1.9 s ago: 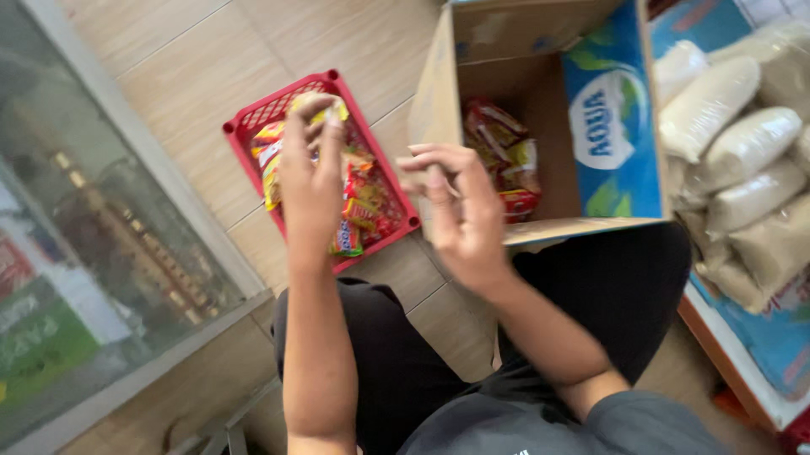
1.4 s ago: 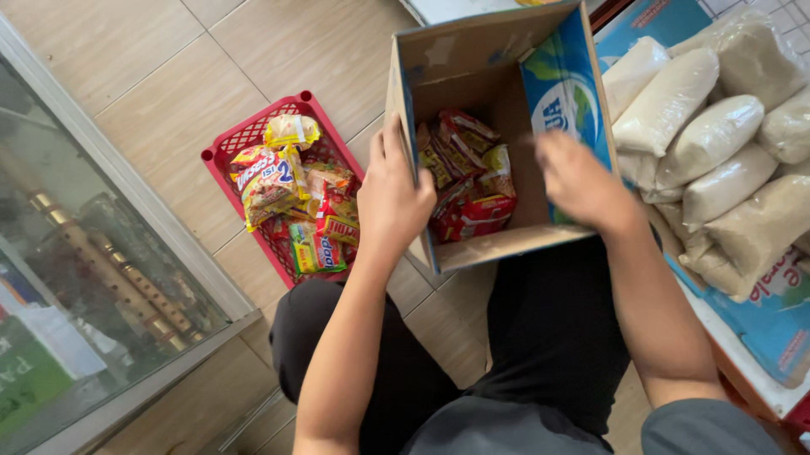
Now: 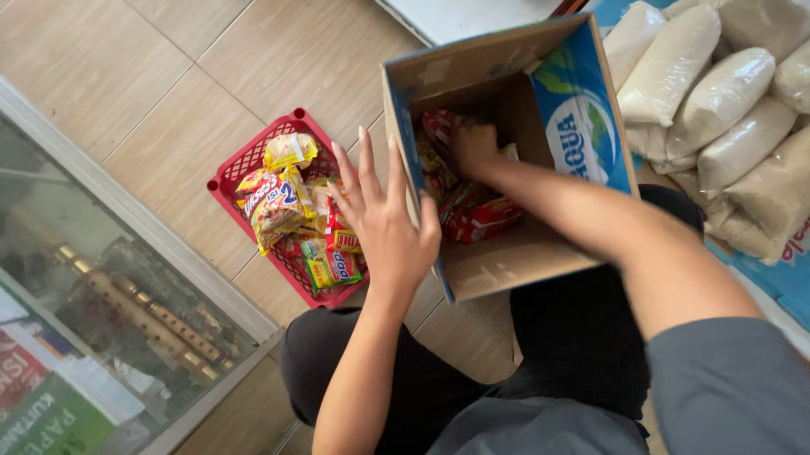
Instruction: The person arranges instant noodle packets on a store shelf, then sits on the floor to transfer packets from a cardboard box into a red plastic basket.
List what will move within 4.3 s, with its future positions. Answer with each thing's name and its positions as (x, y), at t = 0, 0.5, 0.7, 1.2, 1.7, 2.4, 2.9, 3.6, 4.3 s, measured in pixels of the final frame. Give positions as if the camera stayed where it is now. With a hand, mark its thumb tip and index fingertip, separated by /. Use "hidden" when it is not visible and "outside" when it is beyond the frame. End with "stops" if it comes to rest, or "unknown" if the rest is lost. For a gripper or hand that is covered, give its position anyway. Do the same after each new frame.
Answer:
yellow Sedaap noodle packet: hidden (488, 168) (445, 234) (175, 277) (207, 268) (210, 282) (223, 290) stops
orange and white noodle packet: hidden hidden hidden hidden hidden (264, 224) (296, 172) (292, 191) (271, 217)
left hand: (425, 200)/(394, 139) (344, 185)/(301, 154) (182, 199)/(164, 174) (29, 279)/(10, 253) (49, 267)/(39, 242) (80, 249)/(75, 225) (90, 247)/(84, 223) (104, 239)/(102, 218) (117, 236)/(117, 213)
right hand: (461, 159)/(461, 127) (519, 191)/(556, 130) (499, 248)/(521, 151) (253, 276)/(261, 227) (274, 285)/(256, 248) (273, 272)/(238, 245) (292, 190)/(306, 169) (304, 202)/(307, 179) (246, 307)/(224, 267)

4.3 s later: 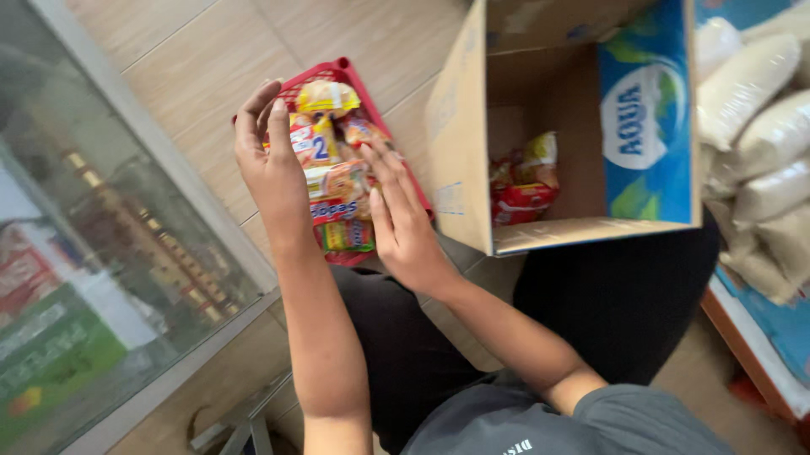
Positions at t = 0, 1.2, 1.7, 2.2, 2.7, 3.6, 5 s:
Aqua cardboard box: (570, 124) (567, 156) (523, 131) (536, 124) (526, 116) (512, 95) (527, 81)
bunch of red noodle packets: (519, 196) (519, 196) (519, 196) (519, 196) (519, 196) (465, 103) (500, 76)
left hand: (277, 106)/(275, 88) (472, 173)/(468, 133) (446, 161)/(434, 123) (437, 139)/(434, 97) (411, 141)/(412, 85) (400, 124)/(395, 67) (417, 103)/(391, 63)
right hand: (377, 194)/(371, 150) (611, 201)/(598, 162) (632, 146)/(633, 105) (573, 161)/(567, 129) (505, 190)/(499, 149) (453, 130)/(444, 100) (483, 131)/(552, 16)

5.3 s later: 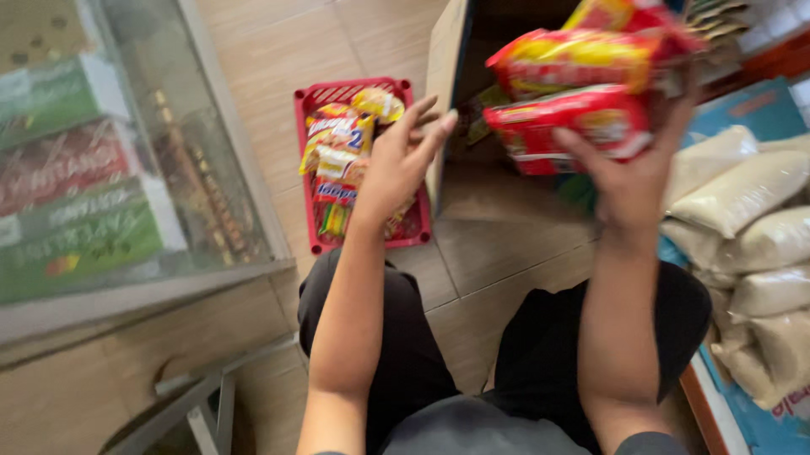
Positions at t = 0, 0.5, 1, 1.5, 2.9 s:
bunch of red noodle packets: (585, 88) (464, 168) (361, 171) (380, 165) (371, 155)
left hand: (445, 127)/(431, 100) (296, 122)/(310, 108) (311, 121)/(337, 122) (370, 149)/(342, 128) (336, 129)/(347, 136)
right hand: (559, 143)/(689, 64) (478, 252)/(546, 135) (382, 169)/(386, 147) (394, 167)/(420, 147) (378, 171)/(408, 141)

